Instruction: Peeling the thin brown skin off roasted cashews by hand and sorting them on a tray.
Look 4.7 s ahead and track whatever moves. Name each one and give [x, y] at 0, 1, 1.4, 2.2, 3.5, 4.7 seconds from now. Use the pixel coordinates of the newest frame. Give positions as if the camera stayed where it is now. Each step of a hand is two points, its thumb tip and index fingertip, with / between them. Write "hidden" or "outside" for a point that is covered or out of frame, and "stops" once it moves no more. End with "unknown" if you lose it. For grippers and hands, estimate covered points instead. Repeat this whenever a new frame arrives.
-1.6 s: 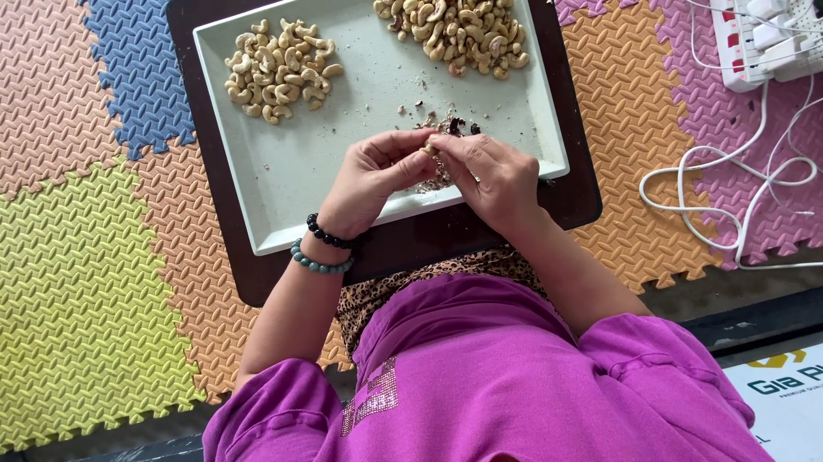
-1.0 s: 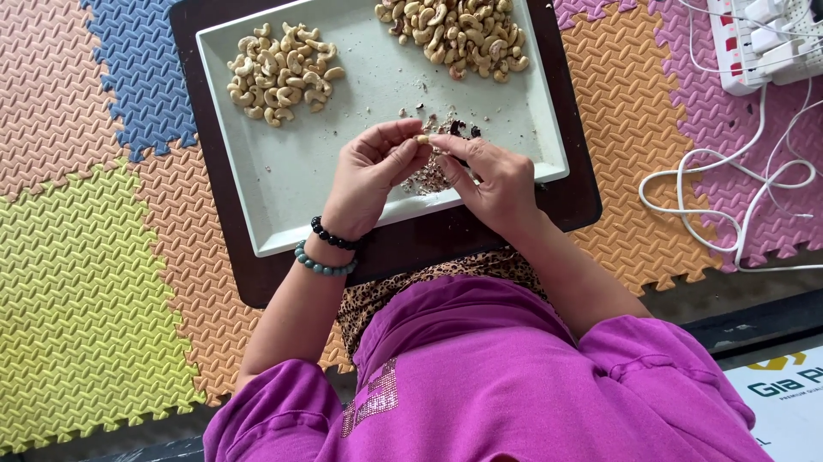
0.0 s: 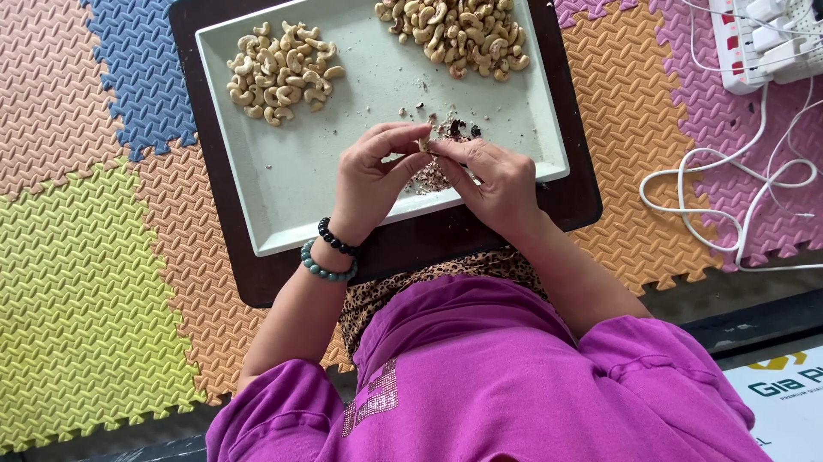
left hand: [429, 153]/[423, 125] [430, 157]/[425, 127] [429, 156]/[423, 125] [431, 159]/[422, 129] [430, 161]/[426, 132] [432, 159]/[430, 142]
right hand: [440, 159]/[433, 148] [442, 157]/[434, 151] [437, 156]/[432, 144] [446, 155]/[436, 146] [437, 153]/[434, 131] [440, 155]/[435, 139]

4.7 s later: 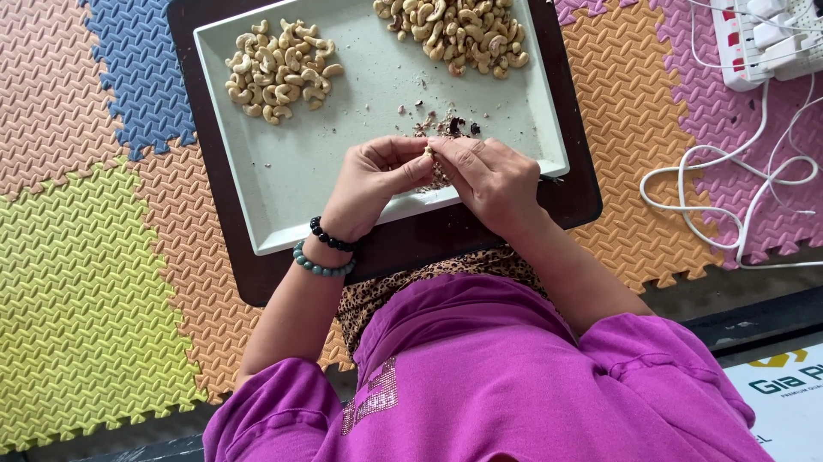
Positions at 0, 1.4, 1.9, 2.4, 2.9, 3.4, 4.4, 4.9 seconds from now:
left hand: [432, 158]/[429, 141] [428, 157]/[428, 125] [431, 158]/[429, 131] [426, 155]/[427, 126] [429, 154]/[426, 125] [425, 153]/[425, 132] stops

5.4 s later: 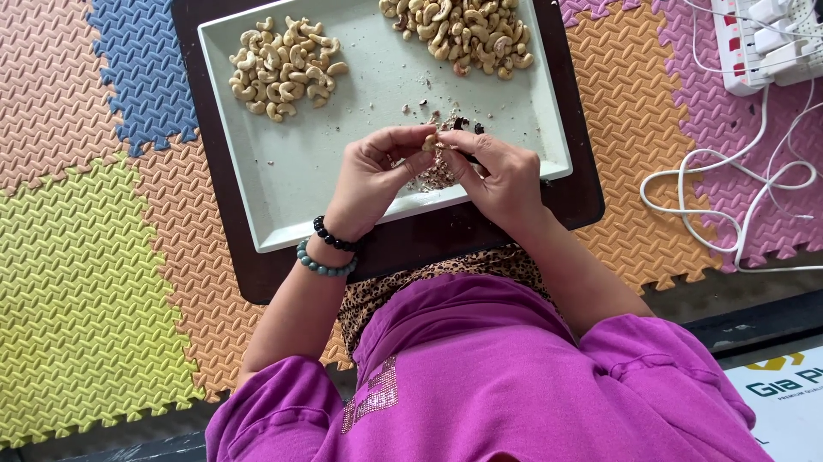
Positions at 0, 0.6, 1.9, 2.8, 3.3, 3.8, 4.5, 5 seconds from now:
left hand: [433, 157]/[429, 129] [431, 156]/[429, 128] [441, 161]/[431, 128] [442, 157]/[424, 134] [430, 145]/[432, 133] [430, 147]/[425, 138] [430, 154]/[428, 152] [435, 157]/[432, 148]

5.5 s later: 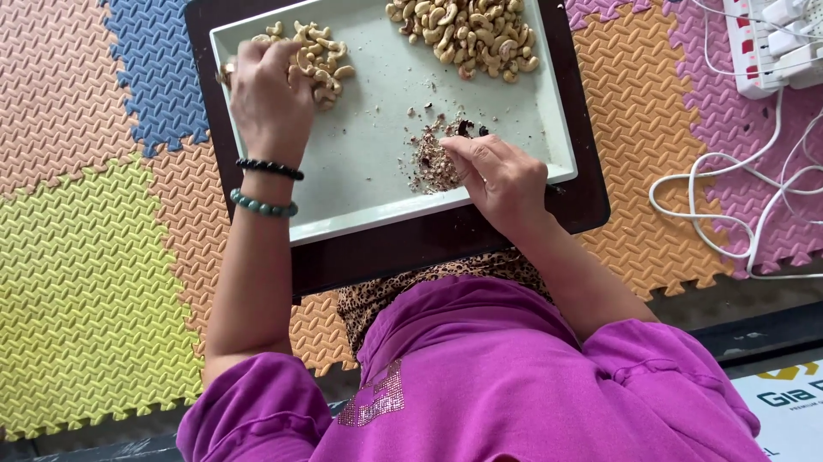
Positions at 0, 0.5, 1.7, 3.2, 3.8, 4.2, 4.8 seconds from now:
small black-handled peeling knife: hidden hidden hidden [479, 163] [480, 148] [484, 144] [481, 156]
pile of peeled cashews: [296, 67] [277, 68] stops
left hand: [296, 73]/[298, 46] [318, 42]/[317, 40] [426, 135]/[435, 125] [433, 137]/[438, 129] [430, 132]/[436, 122] [446, 150]/[450, 134] [442, 147]/[439, 114]
right hand: [450, 153]/[446, 139] [451, 154]/[443, 142] [454, 150]/[448, 134] [451, 149]/[444, 140] [451, 150]/[466, 104] [456, 145]/[468, 108] [455, 146]/[450, 127]

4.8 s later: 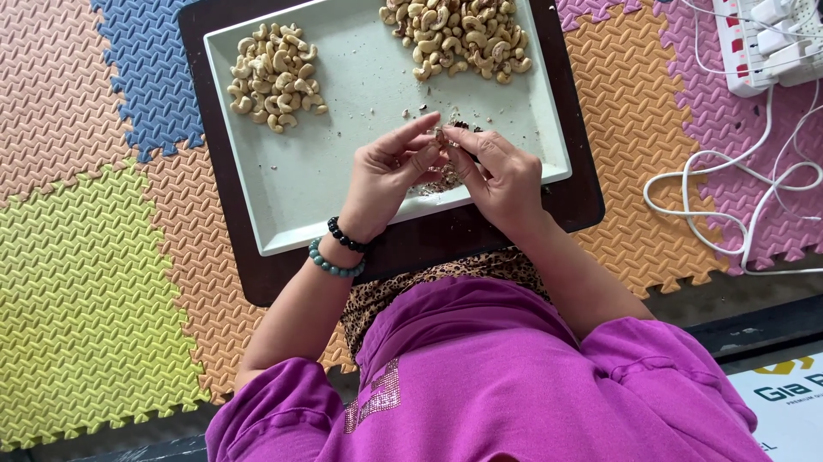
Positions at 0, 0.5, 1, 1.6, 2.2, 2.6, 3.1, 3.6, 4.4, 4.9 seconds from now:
left hand: [436, 149]/[432, 117] [434, 148]/[432, 124] [439, 151]/[436, 135] [437, 154]/[430, 131] [436, 152]/[433, 135] [439, 155]/[439, 144] [440, 155]/[447, 151] [433, 151]/[437, 135] [434, 153]/[425, 123] [435, 156]/[427, 129]
right hand: [448, 148]/[442, 129] [450, 150]/[442, 134] [452, 140]/[443, 130] [447, 148]/[438, 134] [454, 143]/[451, 116] [445, 151]/[443, 119] [456, 141]/[455, 95] [449, 150]/[466, 96] [438, 150]/[433, 138] [442, 151]/[435, 139]

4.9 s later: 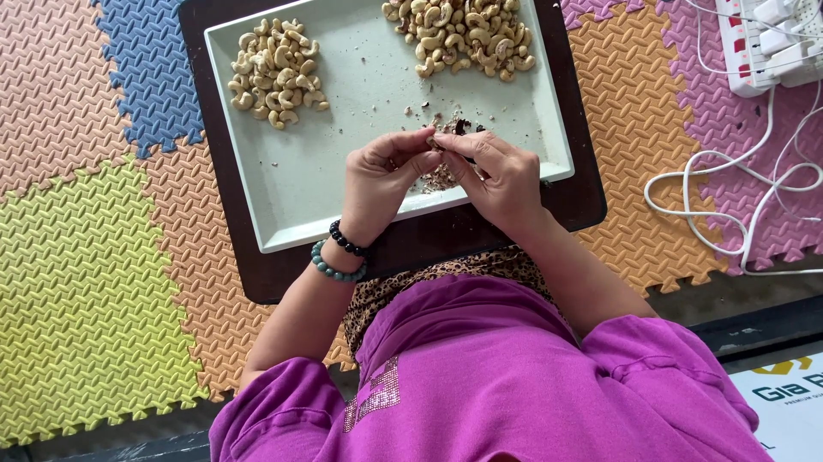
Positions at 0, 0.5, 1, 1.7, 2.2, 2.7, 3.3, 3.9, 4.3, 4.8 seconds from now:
cashew nut: [432, 141] [435, 140] [436, 146] [436, 144] [432, 142] [433, 143] [428, 140] [437, 143] [445, 146] [449, 158]
small black-handled peeling knife: [471, 160] [470, 157] hidden hidden hidden hidden hidden [476, 148] [475, 154] [490, 153]
left hand: [437, 156]/[429, 129] [435, 154]/[430, 127] [436, 159]/[431, 134] [434, 153]/[433, 132] [436, 158]/[428, 128] [435, 157]/[430, 131] [427, 148]/[426, 129] [434, 150]/[434, 130] [438, 156]/[436, 142] [445, 163]/[445, 150]
right hand: [444, 151]/[437, 139] [447, 150]/[442, 136] [446, 153]/[440, 143] [449, 147]/[442, 133] [448, 150]/[440, 139] [445, 152]/[439, 142] [449, 146]/[442, 132] [444, 150]/[455, 106] [442, 157]/[449, 122] [448, 164]/[460, 123]

